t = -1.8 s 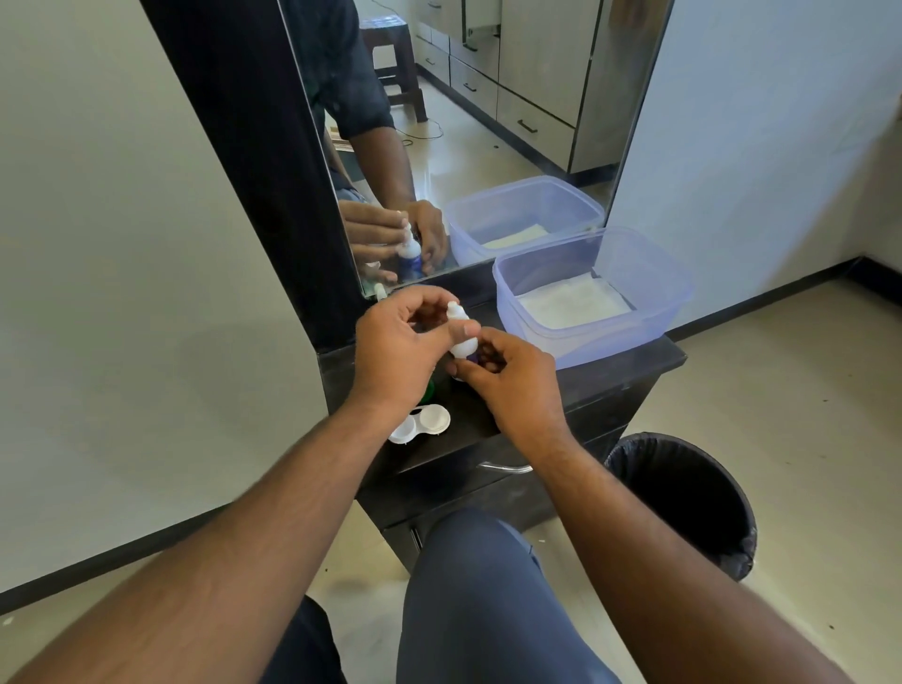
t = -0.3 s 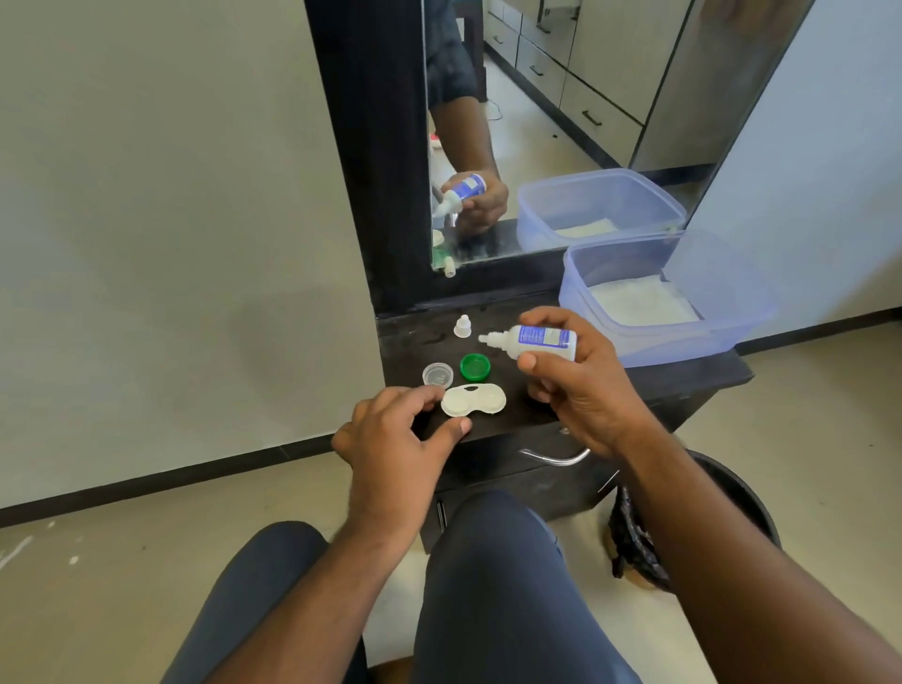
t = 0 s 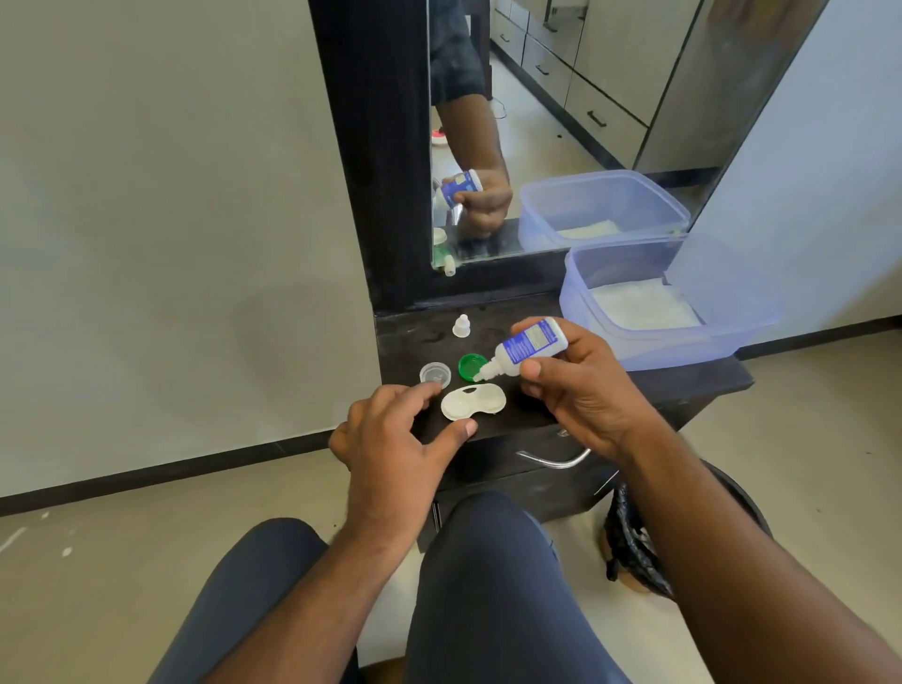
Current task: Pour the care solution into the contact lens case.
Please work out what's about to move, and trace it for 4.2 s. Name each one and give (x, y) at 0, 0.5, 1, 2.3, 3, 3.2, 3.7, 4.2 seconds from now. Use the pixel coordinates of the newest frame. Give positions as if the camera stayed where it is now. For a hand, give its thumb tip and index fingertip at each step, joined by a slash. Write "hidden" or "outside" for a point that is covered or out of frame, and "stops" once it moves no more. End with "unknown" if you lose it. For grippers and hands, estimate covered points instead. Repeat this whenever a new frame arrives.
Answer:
white solution bottle with blue label: (527, 347) (503, 347) stops
right hand: (515, 369)/(509, 333) (487, 364)/(485, 346) (489, 365)/(485, 345) (491, 362)/(486, 347) (485, 373)/(479, 353) (485, 371)/(479, 351) stops

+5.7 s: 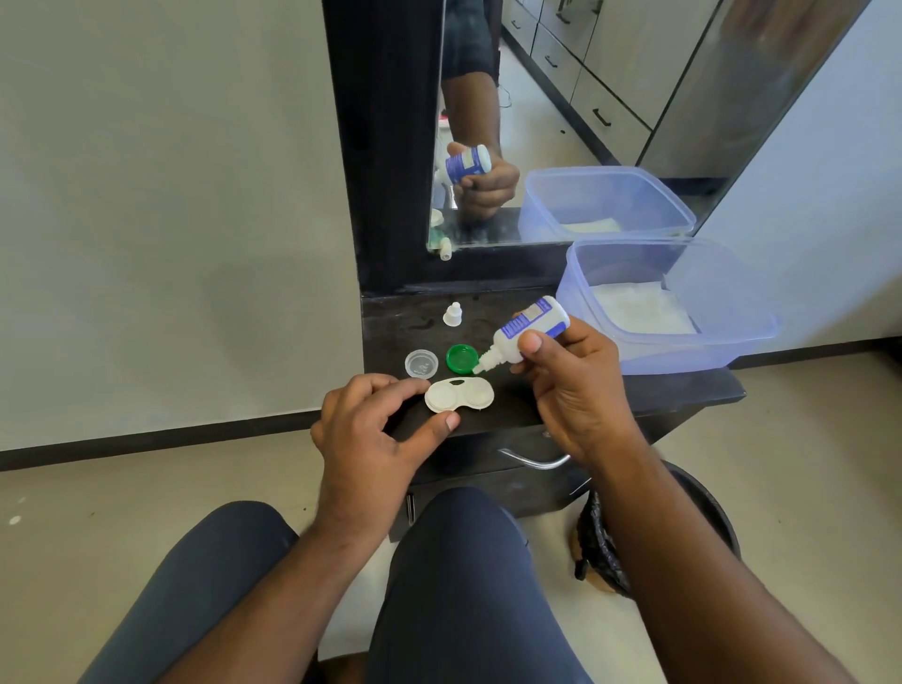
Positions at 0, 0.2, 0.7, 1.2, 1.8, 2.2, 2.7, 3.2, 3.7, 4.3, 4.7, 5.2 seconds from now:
left hand: (459, 413)/(431, 380) (456, 414)/(429, 380) (455, 413)/(430, 383) (451, 416)/(429, 383) (458, 414)/(432, 382) (453, 415)/(430, 381) (451, 416)/(429, 382) (450, 417)/(427, 385) (455, 416)/(430, 385) (452, 415)/(430, 384) (451, 417)/(429, 385) (430, 356)/(412, 340)
right hand: (516, 339)/(512, 325) (514, 339)/(508, 329) (510, 338)/(508, 323) (503, 344)/(506, 328) (520, 334)/(516, 318) (519, 338)/(513, 323) (514, 338)/(515, 323) (508, 340)/(509, 322) (510, 336)/(517, 317) (504, 343)/(514, 322) (504, 343)/(515, 323) (503, 352)/(530, 323)

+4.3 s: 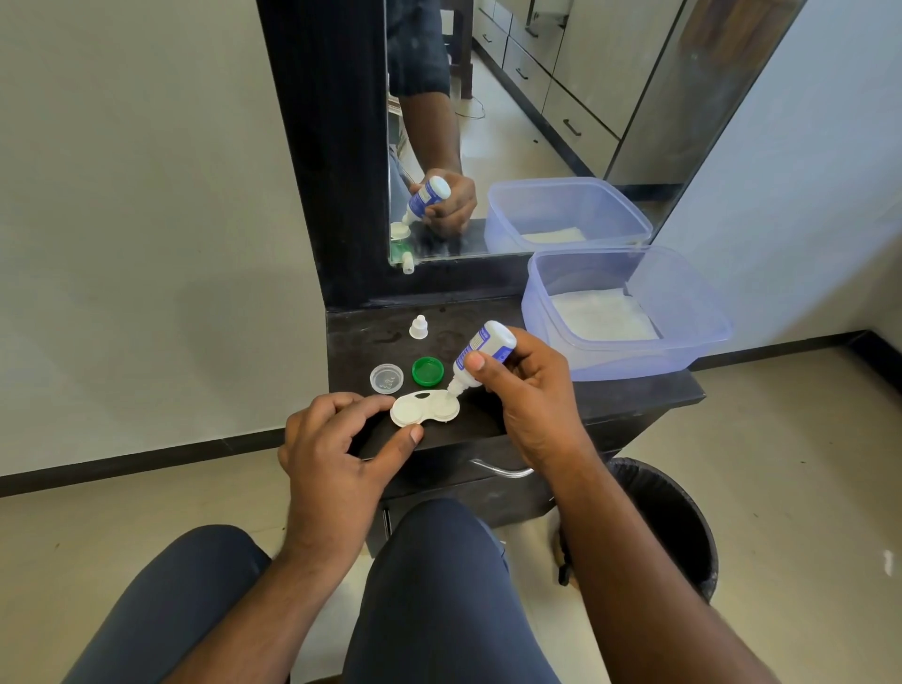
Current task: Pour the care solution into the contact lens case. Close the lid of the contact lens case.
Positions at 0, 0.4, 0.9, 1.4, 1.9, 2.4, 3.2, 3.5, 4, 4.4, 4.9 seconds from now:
white solution bottle with blue label: (482, 354) (483, 354) (491, 346) (479, 332) (476, 344) (474, 348) (478, 344) (483, 340) (489, 340) (487, 343) (478, 338)
small white bottle cap: (419, 327) (419, 327) (419, 327) (419, 321) (436, 314) (447, 305) (454, 297) (473, 300) (478, 288) stops
left hand: (414, 429)/(393, 397) (415, 431)/(392, 399) (390, 371)/(372, 355) (432, 328)/(427, 312) (434, 308)/(434, 301) (451, 319)/(454, 291) (472, 294)/(445, 261) (483, 265)/(443, 230) (486, 289)/(476, 286) (481, 294)/(482, 278) (485, 294)/(488, 273)
right hand: (464, 354)/(473, 333) (464, 355)/(474, 334) (462, 364)/(489, 334) (468, 351)/(500, 342) (457, 362)/(486, 336) (471, 339)/(481, 337) (484, 335)/(488, 333) (494, 333)/(489, 328) (503, 330)/(496, 331) (476, 342)/(477, 336) (471, 351)/(475, 317)

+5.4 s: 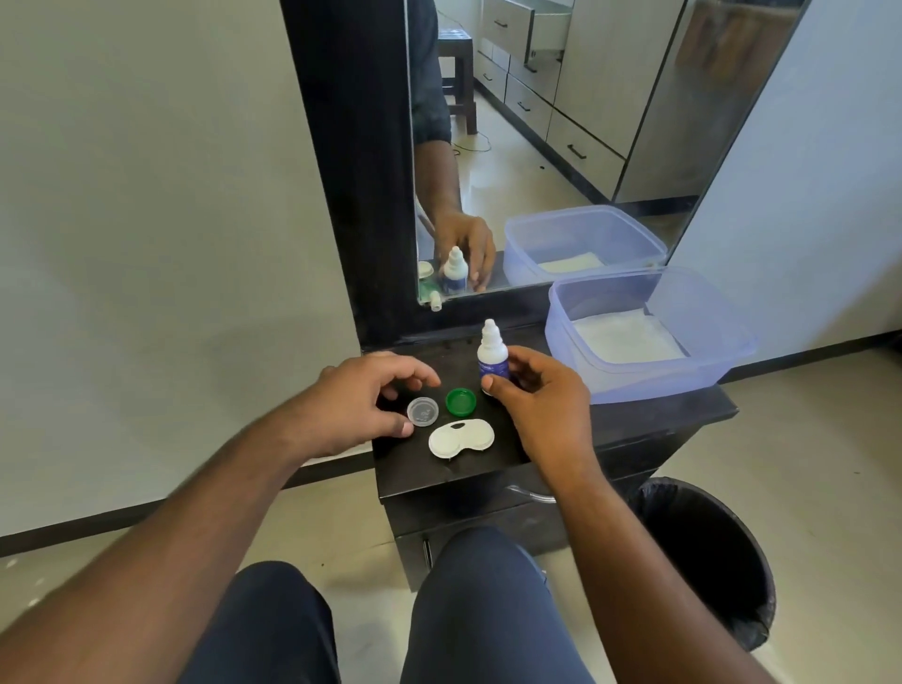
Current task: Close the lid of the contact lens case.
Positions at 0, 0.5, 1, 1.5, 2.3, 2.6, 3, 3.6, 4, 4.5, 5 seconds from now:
small white bottle cap: (490, 331) (509, 341) stops
clear lens case lid: (423, 410) (419, 406) (427, 418) (442, 436) (444, 438) (443, 439) (441, 442) (442, 443) (436, 443) (410, 442) (411, 441)
green lens case lid: (461, 401) (461, 401) (461, 401) (461, 401) (461, 401) (461, 401) (461, 401) (461, 401) (461, 401) (465, 412) (490, 423)
white contact lens case: (461, 437) (461, 437) (461, 437) (460, 436) (461, 437) (461, 437) (460, 438) (460, 439) (454, 440) (428, 438) (430, 438)
left hand: (415, 430)/(445, 384) (427, 425)/(456, 386) (438, 426)/(426, 408) (451, 452)/(449, 415) (457, 454)/(446, 430) (445, 452)/(458, 419) (460, 461)/(459, 426) (468, 469)/(446, 434) (444, 466)/(446, 434) (422, 462)/(419, 432) (425, 457)/(421, 428)
right hand: (485, 377)/(501, 343) (487, 428)/(499, 390) (474, 454)/(471, 401) (477, 449)/(469, 410) (477, 450)/(468, 412) (477, 450)/(469, 413) (477, 449)/(467, 413) (477, 447)/(468, 411) (471, 452)/(461, 416) (470, 422)/(464, 412) (485, 439)/(471, 395)

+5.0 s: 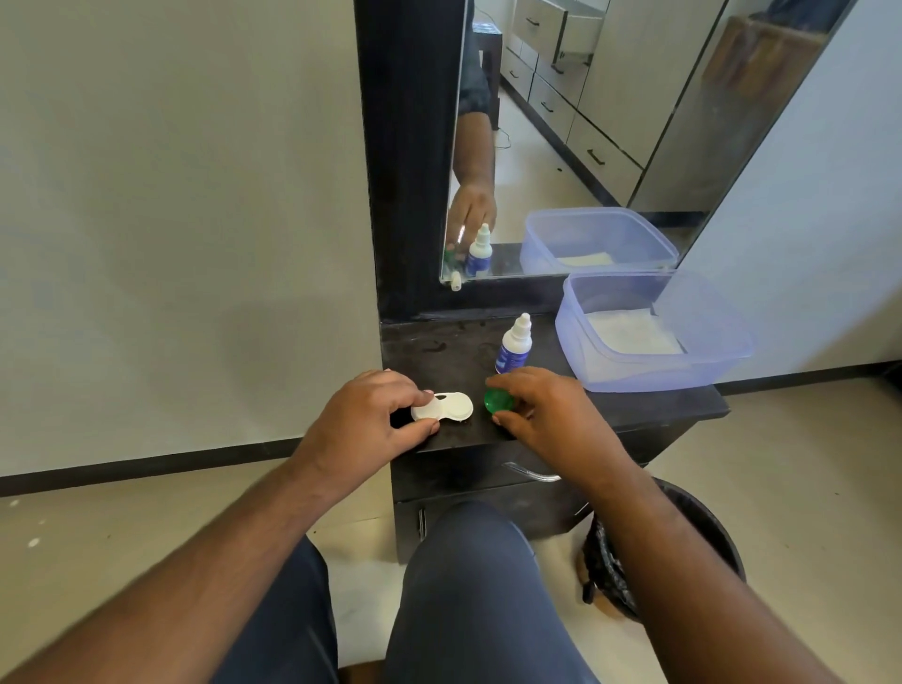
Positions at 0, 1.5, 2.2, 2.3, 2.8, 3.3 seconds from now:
green lens case lid: (498, 401) (457, 405) (457, 408) (458, 406) (458, 406) (463, 401)
right hand: (493, 414)/(482, 372) (459, 419)/(434, 393) (461, 422)/(440, 391) (450, 424)/(451, 398) (453, 422)/(445, 391) (460, 422)/(456, 381)

